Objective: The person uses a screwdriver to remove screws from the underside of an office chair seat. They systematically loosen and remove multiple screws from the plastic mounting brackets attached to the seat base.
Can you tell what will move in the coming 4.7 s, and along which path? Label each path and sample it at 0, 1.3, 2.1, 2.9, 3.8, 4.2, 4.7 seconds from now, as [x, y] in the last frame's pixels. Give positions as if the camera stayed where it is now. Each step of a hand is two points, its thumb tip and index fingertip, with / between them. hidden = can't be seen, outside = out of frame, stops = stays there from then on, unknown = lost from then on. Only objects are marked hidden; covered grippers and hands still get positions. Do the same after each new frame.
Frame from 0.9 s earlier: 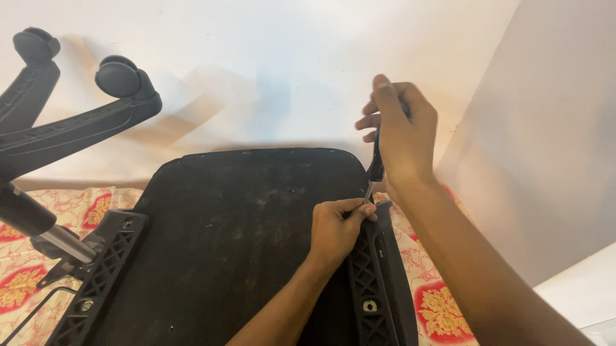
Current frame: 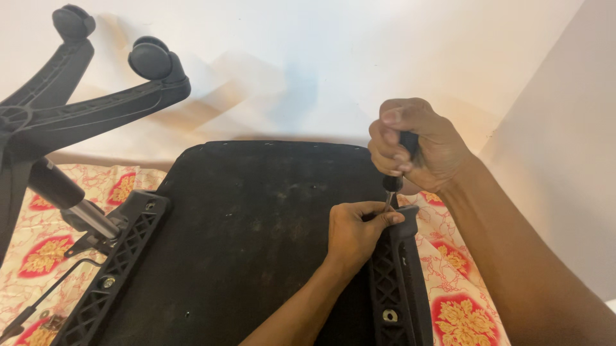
black-handled screwdriver: [396, 169] [391, 160] [398, 168] [394, 163] [403, 135] [394, 161] [395, 166]
left hand: [399, 217]/[394, 209] [400, 209]/[394, 215] [396, 210]/[395, 213] [398, 212]/[394, 214] [389, 206]/[391, 208] [398, 212]/[393, 207] [400, 212]/[396, 210]
right hand: [388, 111]/[405, 133] [405, 77]/[389, 103] [398, 103]/[433, 135] [412, 71]/[402, 111] [376, 103]/[393, 111] [372, 112]/[381, 122] [419, 116]/[394, 126]

